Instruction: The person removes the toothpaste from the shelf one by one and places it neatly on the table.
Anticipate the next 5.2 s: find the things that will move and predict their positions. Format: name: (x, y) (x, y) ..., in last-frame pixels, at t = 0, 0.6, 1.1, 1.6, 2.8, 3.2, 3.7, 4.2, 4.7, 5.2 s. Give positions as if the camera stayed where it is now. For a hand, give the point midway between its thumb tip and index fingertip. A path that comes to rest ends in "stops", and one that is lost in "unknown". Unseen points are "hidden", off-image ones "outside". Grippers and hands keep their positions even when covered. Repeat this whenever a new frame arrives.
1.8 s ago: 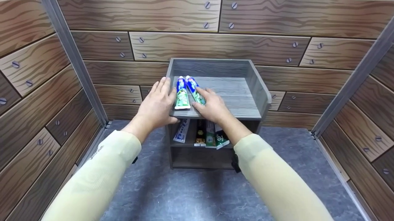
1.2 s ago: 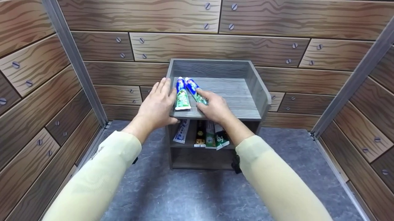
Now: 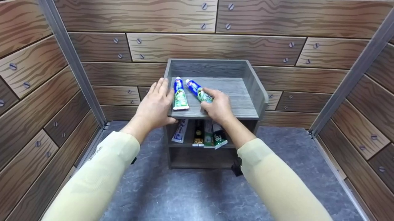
blue and green toothpaste tube: (199, 91) (202, 99) (219, 104) (245, 101) (293, 109) (287, 121) (284, 132) (283, 141) (282, 152) (278, 158)
right hand: (210, 99) (216, 106) (231, 113) (258, 112) (302, 119) (295, 129) (293, 138) (291, 148) (290, 158) (285, 162)

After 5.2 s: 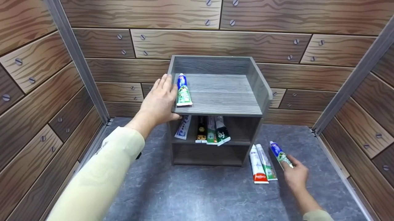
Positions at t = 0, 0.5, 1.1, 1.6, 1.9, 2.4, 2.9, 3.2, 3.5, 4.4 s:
blue and green toothpaste tube: (281, 155) (276, 159) (274, 160) (274, 160) (274, 160) (273, 159) (273, 160) (273, 161) (273, 161) hidden
right hand: (288, 160) (284, 164) (283, 167) (282, 167) (281, 167) (280, 166) (280, 166) (283, 165) (281, 162) (255, 138)

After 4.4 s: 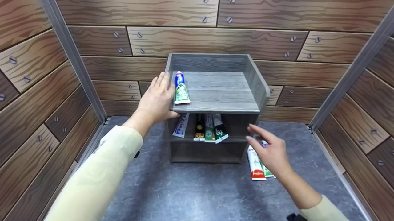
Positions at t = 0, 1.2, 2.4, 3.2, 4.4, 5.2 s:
blue and green toothpaste tube: (181, 88) (181, 88) (181, 88) (180, 88) (184, 86) (191, 84)
right hand: (252, 135) (226, 114) (186, 93) (182, 95) (190, 95) (197, 90)

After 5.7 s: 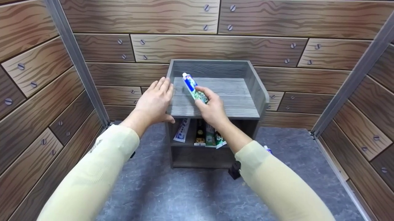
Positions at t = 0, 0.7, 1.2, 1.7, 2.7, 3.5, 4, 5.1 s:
blue and green toothpaste tube: (195, 89) (222, 91) (252, 86) (284, 87) (292, 128) (288, 153) (284, 160) (281, 163)
right hand: (202, 97) (228, 102) (257, 99) (288, 100) (298, 135) (293, 157) (289, 164) (288, 169)

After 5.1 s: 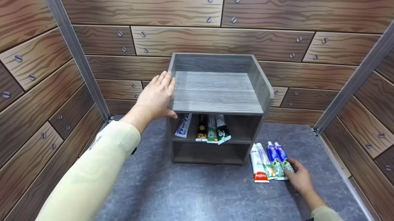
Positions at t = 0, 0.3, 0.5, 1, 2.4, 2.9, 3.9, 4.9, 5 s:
right hand: (290, 165) (290, 165) (291, 165) (292, 158) (239, 137) (229, 129) (225, 131) (235, 137) (236, 138)

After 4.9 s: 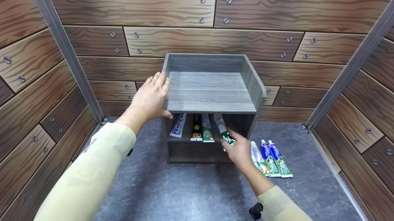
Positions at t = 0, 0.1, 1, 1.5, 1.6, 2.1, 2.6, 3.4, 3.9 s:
white and dark green toothpaste tube: (223, 129) (223, 129) (225, 129) (225, 128) (225, 129) (227, 130) (229, 132) (241, 147) (256, 151)
right hand: (229, 136) (230, 137) (232, 137) (234, 137) (235, 138) (234, 138) (238, 140) (251, 155) (266, 160)

